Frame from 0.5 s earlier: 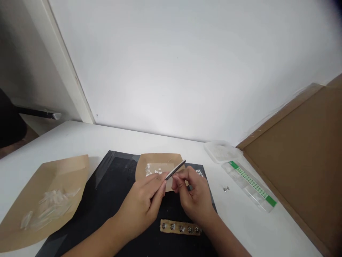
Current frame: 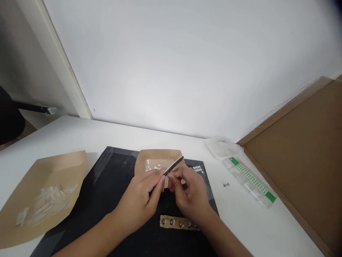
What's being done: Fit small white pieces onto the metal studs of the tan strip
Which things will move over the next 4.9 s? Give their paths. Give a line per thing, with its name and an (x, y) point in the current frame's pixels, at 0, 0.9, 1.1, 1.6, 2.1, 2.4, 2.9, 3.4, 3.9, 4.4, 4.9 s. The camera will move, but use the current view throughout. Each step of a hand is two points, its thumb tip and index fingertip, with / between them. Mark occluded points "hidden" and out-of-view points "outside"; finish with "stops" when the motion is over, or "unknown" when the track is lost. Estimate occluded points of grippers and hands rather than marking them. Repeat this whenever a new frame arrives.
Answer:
clear artificial nail tip: (169, 174) (173, 166) (175, 166) (173, 165) (171, 169) (169, 173) (168, 173) (169, 172) (168, 171) (172, 174) (175, 169)
left hand: (165, 179)/(169, 188) (165, 179)/(167, 189) (164, 178)/(168, 187) (164, 178)/(168, 186) (164, 178)/(167, 187) (164, 179)/(167, 188) (163, 178)/(165, 190) (163, 178)/(164, 190) (163, 176)/(164, 188) (165, 179)/(166, 192) (165, 182)/(174, 180)
right hand: (175, 169)/(175, 180) (175, 168)/(175, 179) (174, 168)/(174, 179) (174, 166)/(174, 176) (173, 167)/(173, 177) (174, 166)/(174, 177) (172, 167)/(174, 178) (172, 167)/(172, 177) (171, 168)/(171, 178) (173, 174)/(177, 182) (179, 168)/(178, 173)

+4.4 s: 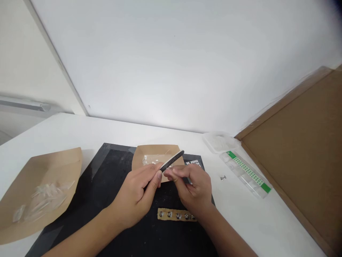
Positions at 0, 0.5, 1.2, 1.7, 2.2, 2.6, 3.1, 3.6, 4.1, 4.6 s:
clear artificial nail tip: (168, 169) (171, 164) (171, 161) (163, 172) (165, 170) (171, 167) (177, 163) (178, 163) (175, 164) (170, 164)
left hand: (160, 174)/(162, 187) (160, 177)/(170, 175) (161, 174)/(164, 183) (161, 175)/(165, 184) (161, 175)/(162, 188) (160, 173)/(158, 188) (161, 176)/(170, 176) (163, 177)/(174, 169) (162, 175)/(172, 170) (161, 174)/(167, 179)
right hand: (169, 169)/(173, 176) (175, 162)/(174, 168) (171, 163)/(171, 172) (169, 165)/(170, 175) (170, 165)/(171, 175) (175, 165)/(179, 171) (179, 162)/(183, 170) (180, 163)/(181, 171) (176, 164)/(175, 171) (172, 165)/(171, 174)

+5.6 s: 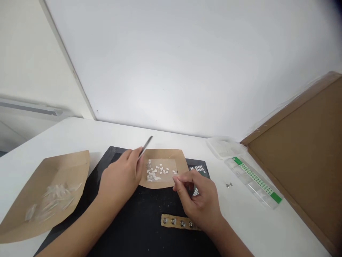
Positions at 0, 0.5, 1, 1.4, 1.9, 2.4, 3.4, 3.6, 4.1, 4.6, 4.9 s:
black nail file: (141, 153) (129, 153) (126, 163) stops
clear artificial nail tip: (174, 177) (172, 181) (167, 187) (171, 191) (173, 193) (172, 198) (164, 221) stops
left hand: (141, 158)/(140, 153) (128, 156)/(129, 155) (163, 182)/(168, 189) (172, 193)/(176, 191) (173, 194)/(176, 198) (174, 195)/(168, 203) (157, 185)/(160, 174) (158, 186)/(161, 179) (157, 186)/(149, 196) (156, 190)/(155, 191) (157, 190)/(161, 180)
right hand: (177, 178)/(179, 186) (175, 182)/(179, 190) (172, 189)/(176, 202) (176, 192)/(179, 204) (172, 195)/(178, 195) (172, 202)/(175, 192) (157, 241)/(171, 214) (156, 242)/(171, 215) (156, 237)/(172, 215) (157, 236)/(170, 210) (162, 234)/(169, 219)

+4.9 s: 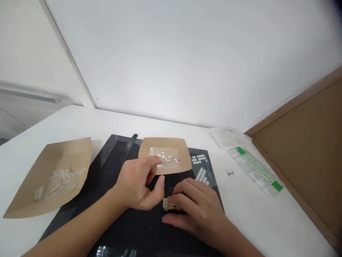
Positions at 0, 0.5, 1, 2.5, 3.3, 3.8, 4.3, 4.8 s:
left hand: (160, 176)/(164, 166) (158, 180)/(144, 181) (158, 182)/(145, 181) (160, 184)/(147, 185) (160, 185)/(147, 186) (161, 188)/(146, 190) (162, 191)/(164, 186) (162, 192)/(164, 190)
right hand: (164, 215)/(171, 203) (166, 212)/(169, 208) (169, 207)/(175, 215) (167, 207)/(174, 218) (167, 207)/(173, 218) (167, 206)/(170, 212) (166, 211)/(170, 197) (166, 210)/(171, 201)

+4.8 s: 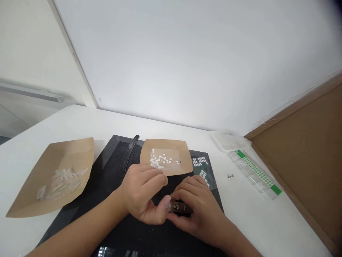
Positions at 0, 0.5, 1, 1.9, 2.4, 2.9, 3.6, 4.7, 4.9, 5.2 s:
clear artificial nail tip: (169, 207) (170, 208) (170, 209) (171, 211) (172, 205) (172, 205) (184, 190) (186, 184) (188, 183) (185, 177)
metal stud: hidden hidden hidden (172, 210) (172, 210) (174, 206) (190, 194) (194, 186) stops
left hand: (165, 193)/(167, 191) (164, 195)/(167, 191) (169, 203)/(166, 203) (167, 223)/(170, 208) (167, 213)/(167, 208) (164, 207)/(171, 207) (181, 197)/(187, 185) (179, 181)/(185, 187) (179, 179)/(182, 188) (177, 174)/(179, 182)
right hand: (168, 211)/(173, 203) (169, 211)/(173, 204) (170, 212)/(174, 205) (175, 218)/(177, 205) (175, 210)/(175, 200) (174, 212)/(175, 200) (183, 197)/(183, 194) (192, 187)/(187, 196) (192, 187)/(188, 196) (193, 186)/(189, 199)

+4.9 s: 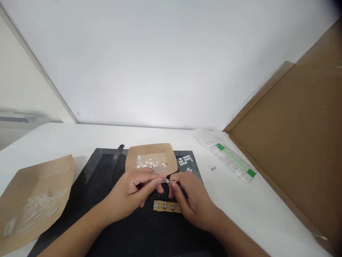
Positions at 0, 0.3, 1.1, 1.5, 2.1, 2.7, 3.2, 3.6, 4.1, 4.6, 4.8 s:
clear artificial nail tip: (165, 181) (161, 175) hidden hidden (136, 212) stops
metal stud: (172, 182) (171, 181) (176, 174) (168, 185) (167, 187) (166, 187) (166, 184) (167, 181) (165, 187) (158, 202) (159, 201)
left hand: (160, 179)/(165, 187) (158, 175)/(162, 182) (138, 195)/(137, 200) (158, 191)/(169, 178) (162, 188)/(168, 188) (159, 187)/(167, 184) (158, 187)/(166, 184) (146, 167)/(150, 166) (145, 162)/(145, 163) (147, 165)/(144, 168) (145, 164)/(143, 166)
right hand: (173, 184)/(171, 194) (174, 183)/(172, 196) (178, 175)/(172, 177) (172, 185)/(170, 200) (169, 185)/(168, 204) (168, 188)/(166, 199) (169, 186)/(173, 194) (169, 181)/(168, 182) (167, 187)/(166, 189) (160, 204)/(160, 206) (160, 201)/(162, 204)

